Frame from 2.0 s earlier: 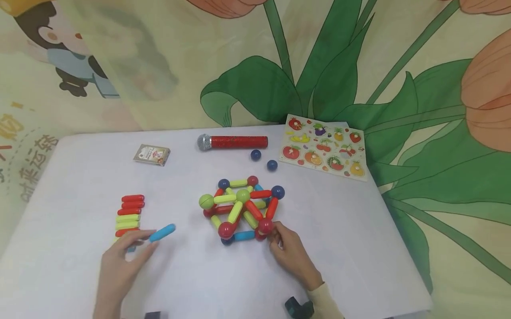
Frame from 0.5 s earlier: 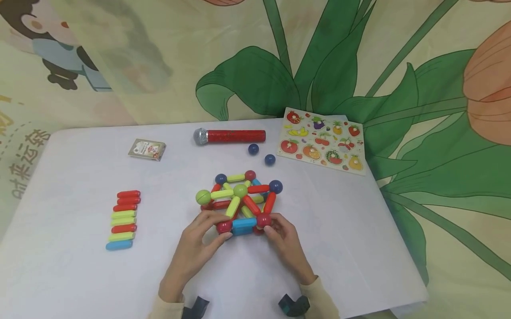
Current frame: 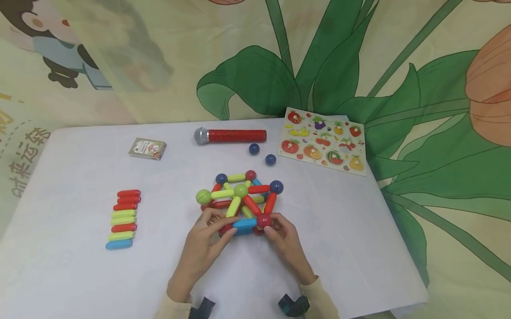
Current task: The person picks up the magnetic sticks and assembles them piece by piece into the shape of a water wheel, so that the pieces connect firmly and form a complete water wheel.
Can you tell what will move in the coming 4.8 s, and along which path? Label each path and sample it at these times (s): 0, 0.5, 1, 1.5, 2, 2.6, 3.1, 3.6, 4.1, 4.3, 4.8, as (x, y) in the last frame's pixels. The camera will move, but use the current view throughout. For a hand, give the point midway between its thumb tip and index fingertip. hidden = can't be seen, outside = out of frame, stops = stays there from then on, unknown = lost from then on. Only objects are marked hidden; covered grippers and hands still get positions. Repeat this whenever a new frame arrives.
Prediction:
blue magnetic stick: (119, 245) (120, 247) (120, 249) (160, 234) (207, 217) (211, 211) (215, 214) (215, 214) (213, 208) (210, 202) (210, 201)
right hand: (261, 223) (264, 228) (265, 227) (265, 227) (265, 227) (266, 227) (266, 227) (264, 229) (257, 230) (254, 229) (250, 230)

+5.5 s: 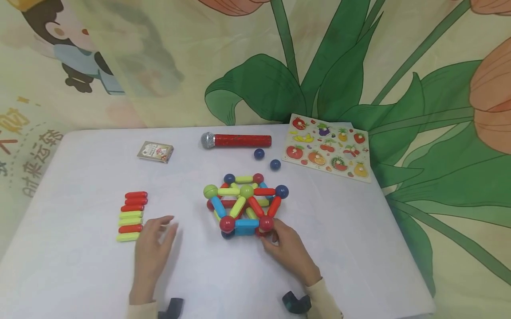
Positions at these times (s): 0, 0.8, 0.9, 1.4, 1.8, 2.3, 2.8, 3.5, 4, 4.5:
magnetic stick and ball wheel structure: (245, 206) (245, 205) (244, 205) (241, 198) (239, 197) (238, 211) (239, 215) stops
blue magnetic stick: (218, 207) (218, 206) (218, 207) (215, 214) (213, 224) hidden hidden hidden hidden hidden
lime green magnetic stick: (129, 237) (129, 237) (129, 237) (129, 237) (129, 237) (129, 237) (129, 237) (130, 239) (192, 227) (228, 232)
left hand: (173, 223) (213, 202) (213, 202) (211, 186) (209, 181) (210, 199) (166, 222) (127, 244) (191, 227) (230, 232)
right hand: (263, 232) (271, 197) (270, 197) (263, 180) (262, 177) (260, 192) (275, 204) (281, 208) stops

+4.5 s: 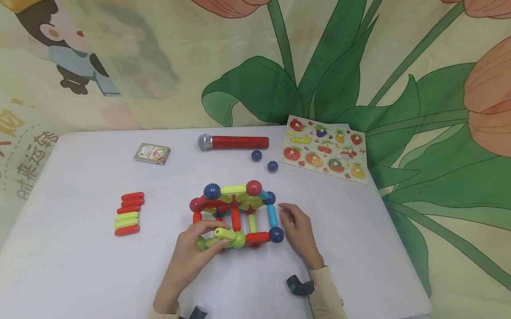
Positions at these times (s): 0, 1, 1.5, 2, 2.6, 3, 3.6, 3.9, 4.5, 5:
red magnetic stick: (127, 230) (130, 233) (186, 217) (212, 213) stops
dark blue magnetic ball: (272, 166) (272, 166) (272, 166) (272, 166) (272, 166) (272, 166) (283, 169) (244, 221) (221, 238) (222, 236)
left hand: (227, 235) (127, 237) (183, 216) (204, 216) (205, 216) (186, 221) (195, 232) (197, 236) (194, 229) (215, 223)
right hand: (279, 210) (278, 210) (279, 210) (278, 210) (278, 210) (277, 195) (277, 170) (242, 217) (217, 238) (219, 236)

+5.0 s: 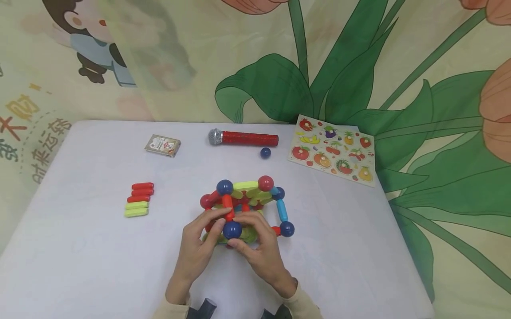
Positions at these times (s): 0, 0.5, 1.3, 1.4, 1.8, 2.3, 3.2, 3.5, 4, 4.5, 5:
lime green magnetic stick: (136, 212) (136, 212) (137, 213) (137, 214) (168, 209) (255, 230) (264, 229) stops
lime green magnetic stick: (137, 206) (137, 206) (137, 206) (137, 206) (137, 206) (137, 206) (141, 205) (141, 206) (164, 204) (259, 223) (273, 206)
left hand: (227, 217) (173, 207) (129, 214) (129, 215) (165, 212) (245, 232) (134, 207) (133, 209) (159, 207) (255, 227) (159, 201)
right hand: (230, 230) (262, 223) (307, 213) (307, 213) (302, 214) (260, 227) (266, 228) (274, 224) (290, 215) (261, 221) (277, 199)

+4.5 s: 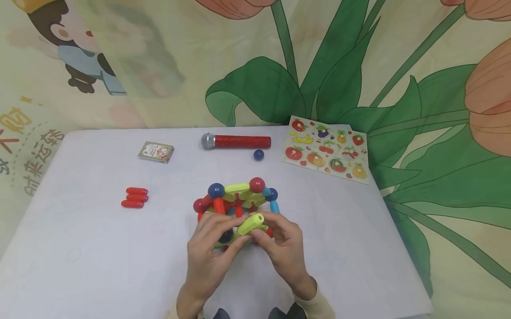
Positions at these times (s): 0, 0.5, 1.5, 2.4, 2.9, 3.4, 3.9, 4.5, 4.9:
lime green magnetic stick: (251, 224) (266, 207) (262, 203) stops
red magnetic stick: (133, 204) (133, 204) (133, 204) (133, 204) (133, 204) (133, 204) (138, 204) (142, 210) (152, 217)
dark blue magnetic ball: (259, 155) (259, 155) (259, 155) (289, 202) (272, 226) stops
left hand: (246, 228) (152, 206) (131, 210) (132, 212) (132, 211) (125, 203) (132, 206) (136, 213) (148, 221)
right hand: (252, 222) (270, 200) (279, 162) (289, 197) (276, 222) (293, 211) (299, 210) (299, 210) (287, 217)

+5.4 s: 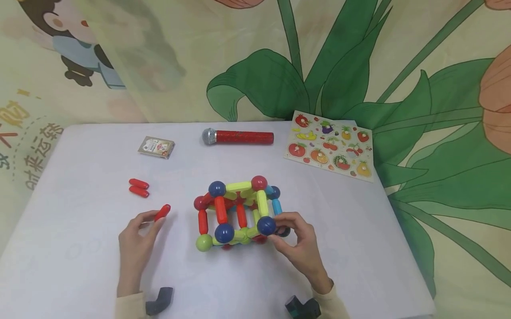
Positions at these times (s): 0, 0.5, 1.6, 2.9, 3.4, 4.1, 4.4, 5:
red magnetic stick: (162, 213) (191, 229) (207, 239) stops
red magnetic stick: (139, 191) (139, 191) (139, 191) (149, 189) (244, 225) (245, 229) stops
left hand: (159, 217) (188, 230) (172, 223) (150, 192) (243, 228) (246, 233) (247, 233) (141, 178)
right hand: (272, 227) (304, 206) stops

